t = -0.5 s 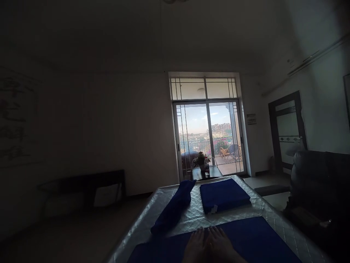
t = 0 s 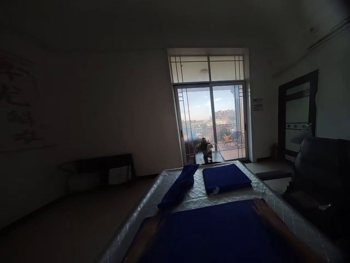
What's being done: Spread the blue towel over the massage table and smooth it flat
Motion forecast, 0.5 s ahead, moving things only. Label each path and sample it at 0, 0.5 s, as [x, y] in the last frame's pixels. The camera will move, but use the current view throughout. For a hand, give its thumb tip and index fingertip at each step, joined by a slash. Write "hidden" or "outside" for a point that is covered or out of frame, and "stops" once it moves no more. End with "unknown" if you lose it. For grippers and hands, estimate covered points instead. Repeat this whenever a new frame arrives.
left hand: [163, 222]/[167, 214] [166, 213]/[168, 208]
right hand: [255, 206]/[253, 201] [249, 203]/[246, 196]

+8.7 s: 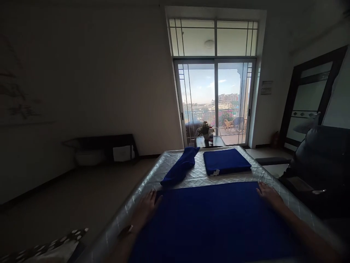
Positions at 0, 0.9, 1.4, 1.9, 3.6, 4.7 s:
right hand: [259, 189]/[259, 183] [210, 196]/[210, 188] [263, 190]/[260, 184] unknown

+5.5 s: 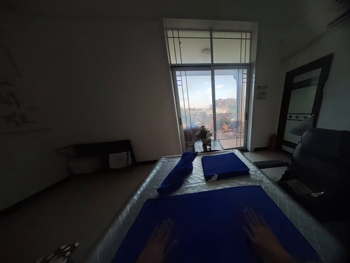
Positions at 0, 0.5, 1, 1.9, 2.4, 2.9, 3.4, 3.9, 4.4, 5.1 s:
right hand: [243, 229]/[240, 213] [278, 227]/[273, 211] [247, 222]/[242, 208] [210, 222]/[212, 207] [265, 219]/[265, 204] [261, 216]/[256, 204] [207, 216]/[208, 203] [238, 208]/[242, 197] [264, 204]/[262, 195] [216, 200]/[217, 191]

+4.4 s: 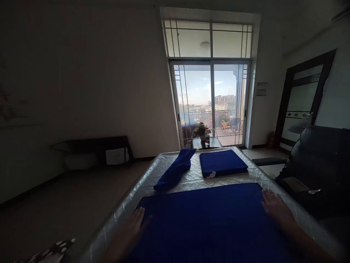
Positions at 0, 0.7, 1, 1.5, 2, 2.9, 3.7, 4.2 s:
left hand: [149, 218]/[147, 206] [199, 199]/[197, 191] unknown
right hand: [261, 201]/[259, 192] [213, 197]/[215, 188] [246, 190]/[245, 185] [253, 190]/[254, 184] [253, 191]/[254, 183] [255, 191]/[255, 183] [250, 195]/[252, 186] [223, 197]/[222, 188]

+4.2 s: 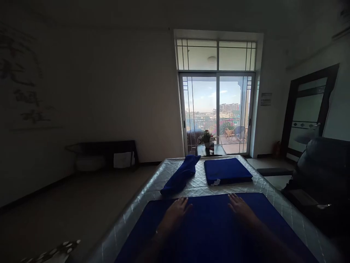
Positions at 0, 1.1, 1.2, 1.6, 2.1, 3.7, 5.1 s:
right hand: [228, 206]/[226, 197] [258, 201]/[254, 197] [261, 200]/[259, 195] [260, 202]/[260, 195] [243, 198]/[239, 191] [259, 201]/[259, 194] [225, 204]/[226, 195]

